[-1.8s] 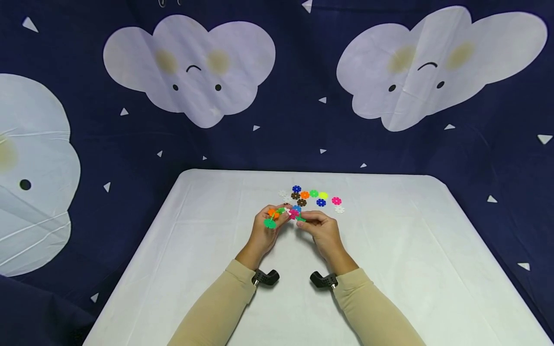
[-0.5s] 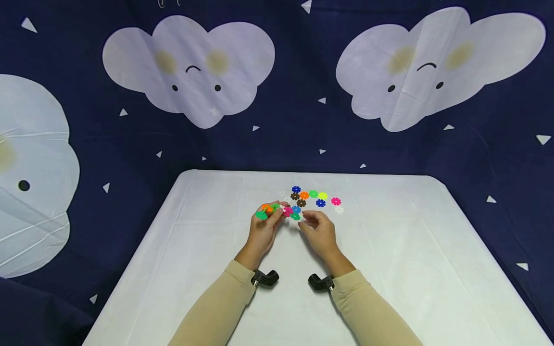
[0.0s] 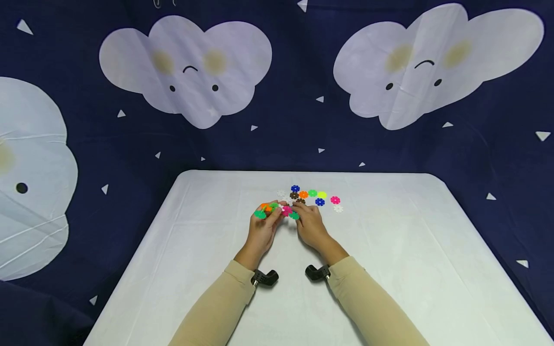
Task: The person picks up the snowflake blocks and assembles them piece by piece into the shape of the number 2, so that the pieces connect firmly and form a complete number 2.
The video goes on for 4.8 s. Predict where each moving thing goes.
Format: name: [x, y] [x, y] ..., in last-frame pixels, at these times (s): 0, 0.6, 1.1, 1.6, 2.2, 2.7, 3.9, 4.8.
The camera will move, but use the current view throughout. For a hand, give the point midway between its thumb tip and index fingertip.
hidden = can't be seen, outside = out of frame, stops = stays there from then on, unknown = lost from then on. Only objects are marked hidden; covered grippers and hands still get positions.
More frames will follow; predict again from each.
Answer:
right hand: [295, 212] [295, 216] [296, 221] stops

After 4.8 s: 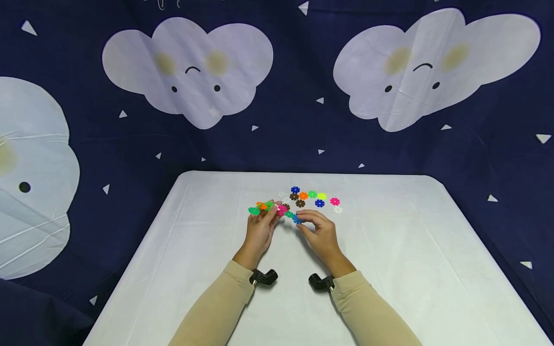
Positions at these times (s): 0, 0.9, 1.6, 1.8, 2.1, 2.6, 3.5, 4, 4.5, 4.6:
white snowflake block: [338, 210] [338, 210] [338, 210] [338, 210] [338, 210] [338, 210] [331, 213] [327, 215] [305, 218] [304, 217]
left hand: [275, 204] [279, 207] [281, 206] [283, 207] [289, 211] stops
right hand: [298, 222] [297, 222] [297, 221] [299, 220] [299, 220] [299, 220] [334, 215] [326, 214] [308, 217] [307, 218]

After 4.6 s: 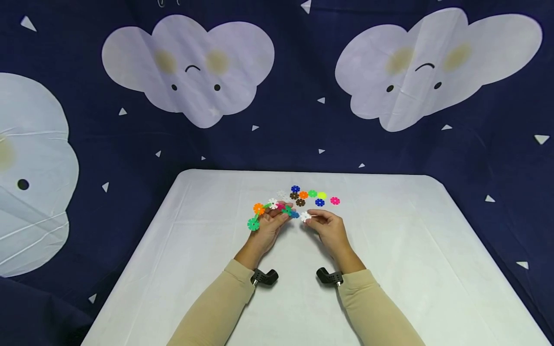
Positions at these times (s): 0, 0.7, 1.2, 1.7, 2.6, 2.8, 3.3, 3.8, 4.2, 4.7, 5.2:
right hand: [308, 217] [306, 218] [304, 220] [302, 221] [301, 222] [302, 222] [300, 223] [304, 219] [301, 221] stops

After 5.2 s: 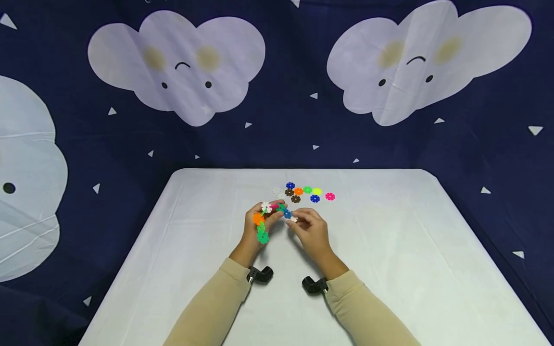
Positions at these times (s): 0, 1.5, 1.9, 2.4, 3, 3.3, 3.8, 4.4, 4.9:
pink snowflake block: [330, 196] [330, 196] [330, 196] [322, 200] [319, 211] [303, 218] [296, 222] stops
right hand: [291, 219] [298, 210] [324, 203] [326, 203] [317, 210] [304, 220] [296, 222] stops

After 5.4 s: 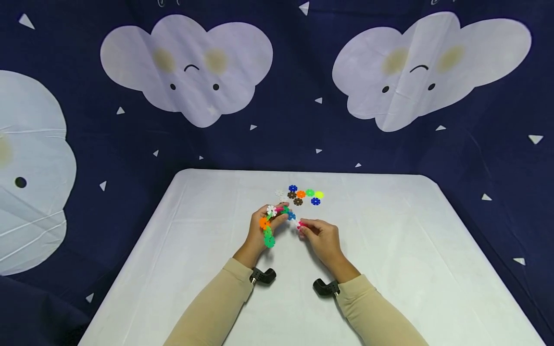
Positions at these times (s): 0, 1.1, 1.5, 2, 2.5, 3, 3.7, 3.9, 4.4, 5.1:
multicolored snowflake block chain: [272, 210] [264, 207] [265, 206] [265, 207] [261, 206] stops
light blue snowflake block: [292, 215] [285, 212] [286, 212] [286, 212] [281, 207] stops
white snowflake block: [294, 223] [289, 219] [290, 220] [290, 220] [286, 214] [284, 212] [287, 213] stops
pink snowflake block: [300, 225] [295, 224] [296, 224] [297, 224] [292, 218] [291, 215] stops
dark blue snowflake block: [315, 201] [315, 201] [314, 200] [313, 205] [304, 218] stops
left hand: [287, 211] [281, 206] [281, 207] [282, 207] [276, 204] stops
right hand: [302, 225] [316, 208] [316, 201] [315, 207] [305, 219] stops

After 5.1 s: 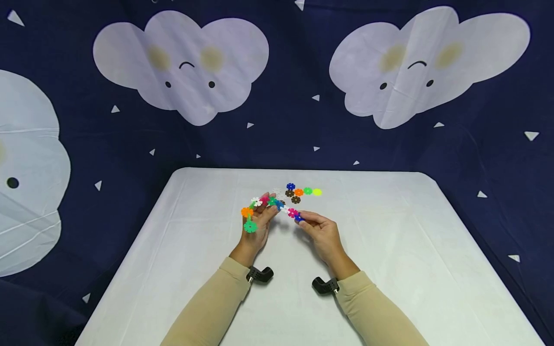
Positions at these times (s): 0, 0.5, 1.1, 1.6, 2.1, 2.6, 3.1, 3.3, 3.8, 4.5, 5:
multicolored snowflake block chain: [258, 202] [257, 208] [256, 201] [254, 201] [252, 200] [251, 202] [255, 202] [255, 201] [252, 205] [247, 199] [239, 197]
light blue snowflake block: [280, 205] [275, 207] [273, 204] [271, 203] [268, 202] [267, 202] [271, 202] [270, 202] [267, 204] [262, 199] [252, 197]
white snowflake block: [286, 209] [282, 210] [279, 207] [277, 206] [274, 204] [273, 203] [277, 205] [276, 205] [274, 207] [269, 203] hidden
pink snowflake block: [293, 212] [289, 213] [286, 213] [284, 213] [281, 210] [280, 209] [285, 211] [284, 211] [283, 210] [278, 206] [268, 201]
dark blue snowflake block: [299, 218] [295, 219] [290, 220] [288, 219] [286, 216] [286, 214] [290, 218] [289, 218] [289, 216] [284, 211] hidden
brown snowflake block: [296, 199] [296, 199] [296, 199] [295, 199] [296, 211] [292, 220] [293, 223] [293, 222] [292, 222] [289, 215] [279, 209]
left hand: [274, 201] [285, 208] [281, 207] [278, 207] [274, 206] [274, 205] [279, 206] [278, 206] [283, 208] [282, 209] [274, 204]
right hand: [301, 220] [299, 220] [311, 208] [296, 198] [297, 211] [294, 220] [295, 222] [295, 221] [295, 220] [300, 211] [283, 207]

